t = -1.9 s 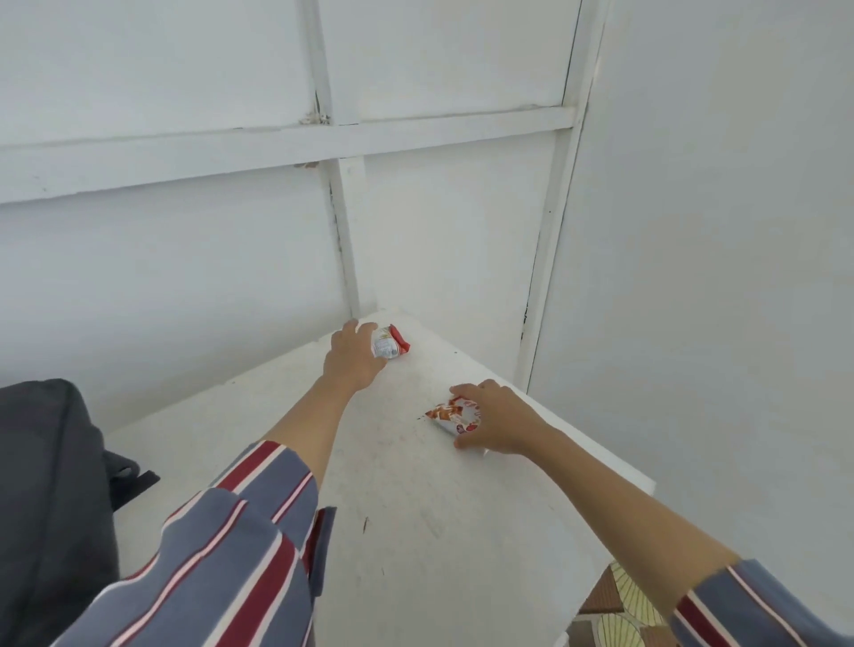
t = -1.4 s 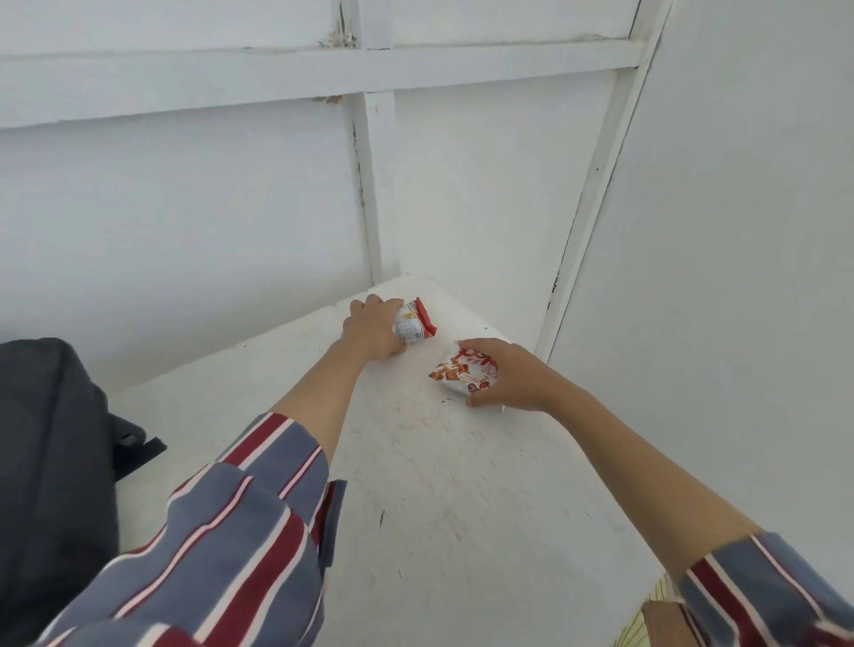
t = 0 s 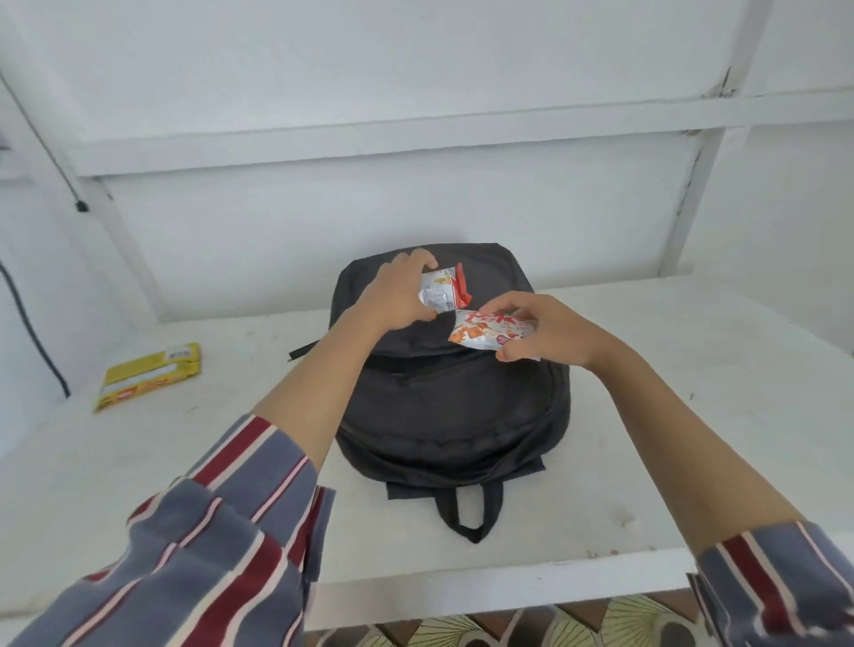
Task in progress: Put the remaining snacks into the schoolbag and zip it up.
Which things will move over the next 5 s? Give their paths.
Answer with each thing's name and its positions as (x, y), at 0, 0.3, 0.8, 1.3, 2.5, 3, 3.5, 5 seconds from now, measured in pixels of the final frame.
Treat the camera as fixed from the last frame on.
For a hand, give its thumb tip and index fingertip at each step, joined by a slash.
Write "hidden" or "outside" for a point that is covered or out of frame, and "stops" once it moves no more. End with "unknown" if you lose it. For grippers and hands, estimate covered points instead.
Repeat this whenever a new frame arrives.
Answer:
silver snack packet with red ends: (443, 289) (443, 305) (444, 298) (447, 278) (443, 282) (479, 273) (412, 349) (407, 359)
white and orange printed snack packet: (491, 332) (498, 337) (465, 365) (414, 335) (436, 323) stops
black backpack: (448, 371) (448, 371) (453, 369) (457, 371) (467, 369) (466, 368) (466, 368) (458, 334)
left hand: (435, 315)/(434, 267) (439, 322)/(436, 285) (414, 325)/(433, 305) (407, 290)/(435, 296) (410, 310)/(438, 301) (407, 295)/(436, 298) (413, 302)/(440, 285) (369, 309)/(387, 296)
right hand: (490, 355)/(480, 315) (498, 358)/(485, 320) (467, 384)/(452, 355) (434, 340)/(425, 326) (451, 296)/(430, 271) (491, 270)/(480, 251) (433, 348)/(423, 318) (392, 303)/(380, 282)

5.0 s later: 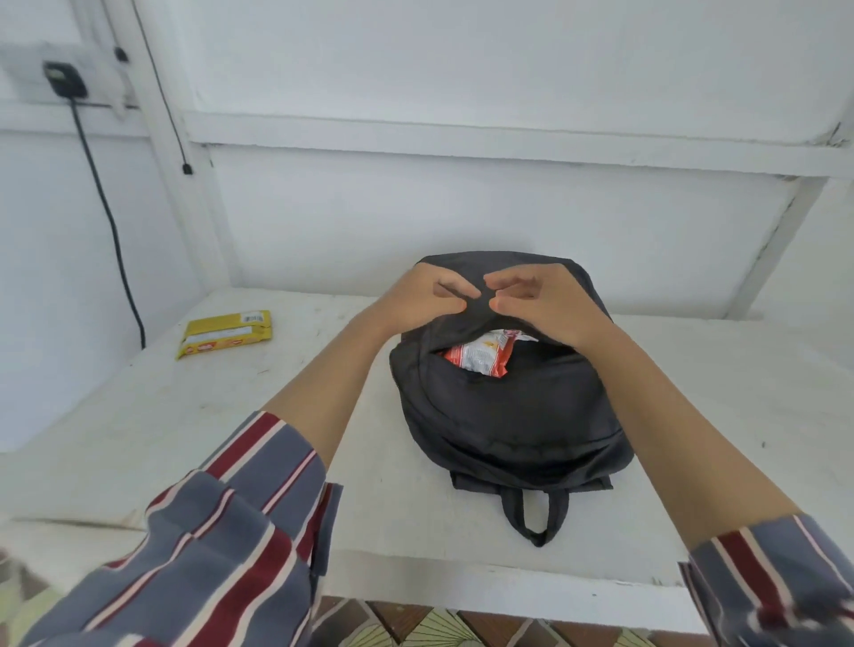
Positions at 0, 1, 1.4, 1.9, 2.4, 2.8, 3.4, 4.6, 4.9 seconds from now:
yellow wafer pack: (224, 332) (224, 332) (225, 332) (225, 332) (263, 285) (396, 296) (526, 355) (522, 391) (511, 398)
left hand: (461, 304)/(479, 294) (185, 348)/(191, 316) (195, 357)/(205, 314) (193, 349)/(208, 316) (230, 316)/(243, 266) (359, 329)/(371, 270) (480, 395)/(488, 323) (470, 333)/(497, 324) (463, 320)/(499, 308)
right hand: (491, 301)/(480, 280) (235, 348)/(239, 310) (243, 350)/(248, 310) (249, 347)/(247, 318) (286, 311)/(284, 273) (421, 332)/(418, 283) (561, 372)/(579, 348) (560, 398)/(574, 376) (548, 401)/(561, 382)

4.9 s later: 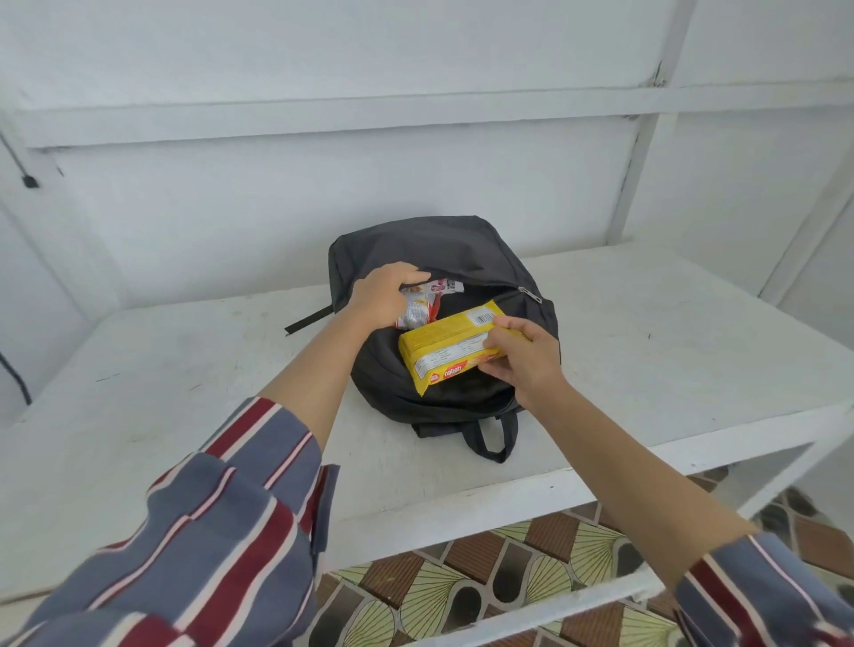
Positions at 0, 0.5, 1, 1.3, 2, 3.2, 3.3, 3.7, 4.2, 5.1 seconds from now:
yellow wafer pack: (452, 345) (441, 337) (442, 318) (438, 302) (437, 289) (428, 285) (431, 286) (447, 281) (465, 288) (465, 288)
left hand: (393, 287)/(423, 269) (393, 294)/(423, 272) (390, 284)/(426, 267) (392, 282)/(426, 264) (412, 284)/(429, 261) (413, 295)/(428, 272) (412, 296)/(428, 276) (416, 298)/(432, 274) (429, 320)/(432, 281) (426, 307)/(430, 288)
right hand: (484, 339)/(491, 321) (469, 328)/(479, 311) (464, 316)/(480, 296) (465, 302)/(481, 285) (451, 300)/(476, 278) (459, 286)/(460, 257) (458, 289)/(457, 260) (462, 294)/(454, 261) stops

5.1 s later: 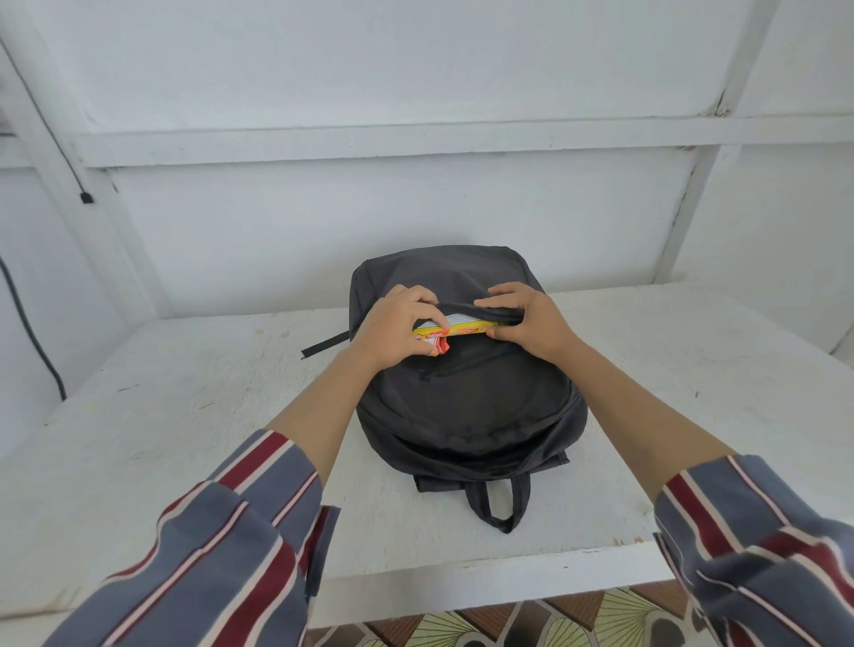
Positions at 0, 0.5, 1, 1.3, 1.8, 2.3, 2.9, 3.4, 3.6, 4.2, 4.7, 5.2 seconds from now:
silver snack packet with red ends: (435, 343) (438, 355) (445, 358) (445, 358) (445, 358) (445, 358) hidden hidden hidden hidden hidden hidden
left hand: (440, 345)/(446, 325) (442, 348)/(449, 334) (470, 342)/(458, 330) (544, 327)/(542, 312) (558, 315)/(543, 322) (529, 317)/(519, 329) (467, 337)/(466, 326) (428, 348)/(432, 345) (412, 348)/(417, 343) (413, 345)/(413, 339) (415, 338)/(423, 336) (403, 338)/(410, 339)
right hand: (486, 330)/(475, 301) (507, 332)/(496, 295) (559, 326)/(535, 309) (561, 353)/(551, 335) (564, 322)/(557, 304) (547, 332)/(538, 320) (503, 356)/(491, 320) (495, 339)/(487, 332) (493, 338)/(487, 331) (462, 347)/(452, 322) (464, 330)/(451, 323) (457, 329)/(451, 321)

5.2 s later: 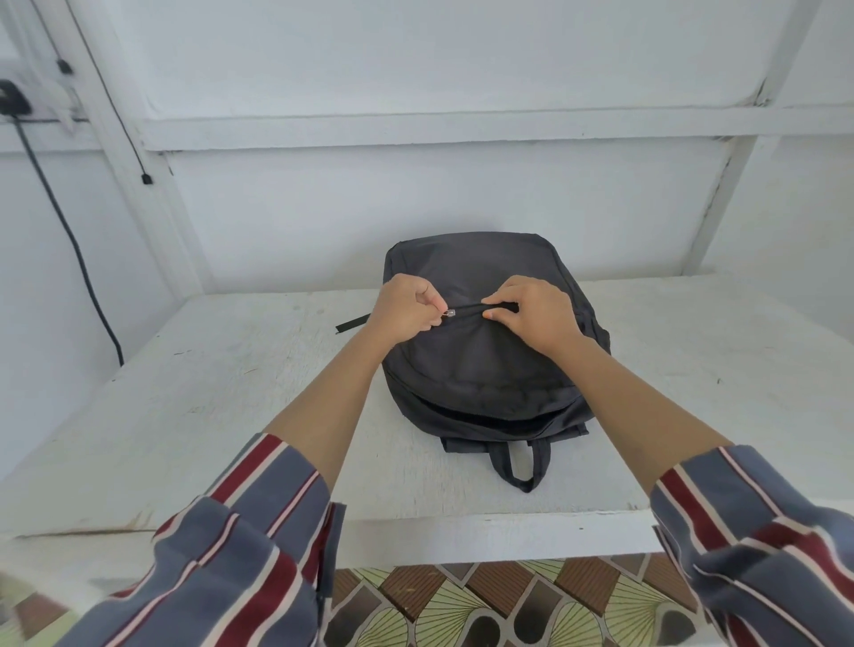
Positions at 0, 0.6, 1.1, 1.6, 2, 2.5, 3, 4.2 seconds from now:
left hand: (435, 312)/(443, 312) (397, 328)/(406, 318) (477, 315)/(492, 307) (587, 314)/(599, 305) (601, 331)/(604, 320) (601, 329)/(605, 321) (604, 333)/(607, 329) (596, 380)/(588, 382)
right hand: (487, 305)/(481, 298) (494, 321)/(486, 308) (568, 315)/(556, 304) (613, 328)/(593, 312) (609, 332)/(600, 324) (604, 337)/(608, 324) (621, 370)/(634, 361) (597, 399)/(582, 371)

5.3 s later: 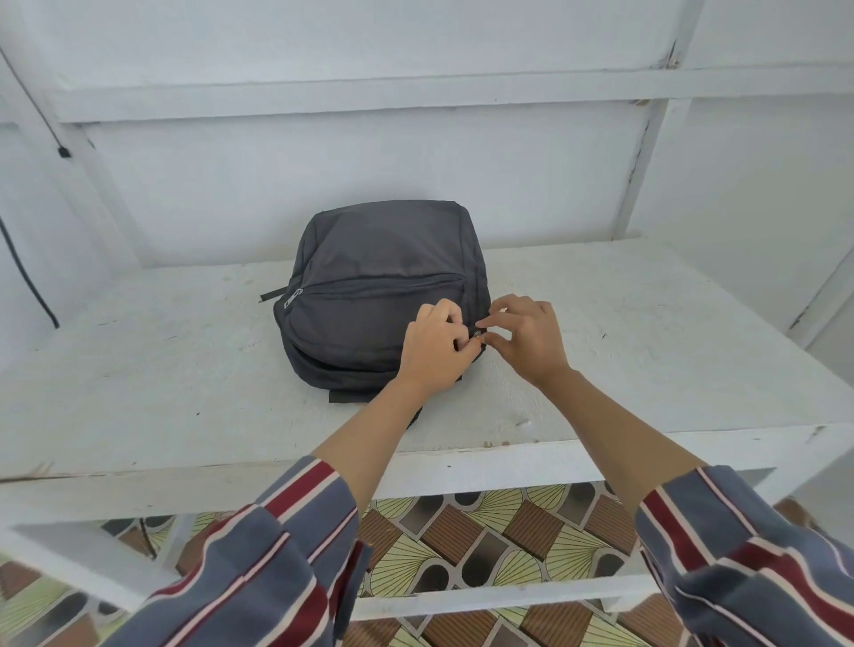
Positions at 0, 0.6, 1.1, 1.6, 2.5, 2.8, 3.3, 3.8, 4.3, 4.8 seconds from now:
black backpack: (383, 296) (385, 297) (382, 296) (366, 295) (370, 293) (374, 294) (383, 296) (389, 299) (382, 284) (375, 194)
left hand: (477, 336)/(459, 355) (425, 355)/(401, 363) (369, 360)/(346, 371) (320, 361)/(302, 375) (263, 307)/(260, 316) (271, 296)/(268, 304) (270, 341)/(285, 315) (300, 353)/(305, 326) (294, 300)/(305, 287) (270, 178)/(273, 198)
right hand: (485, 338)/(483, 329) (479, 335)/(478, 325) (452, 344)/(457, 343) (381, 358)/(400, 368) (336, 361)/(353, 372) (338, 367)/(357, 378) (496, 303)/(475, 275) (486, 346)/(472, 311) (487, 307)/(461, 294) (457, 184)/(452, 193)

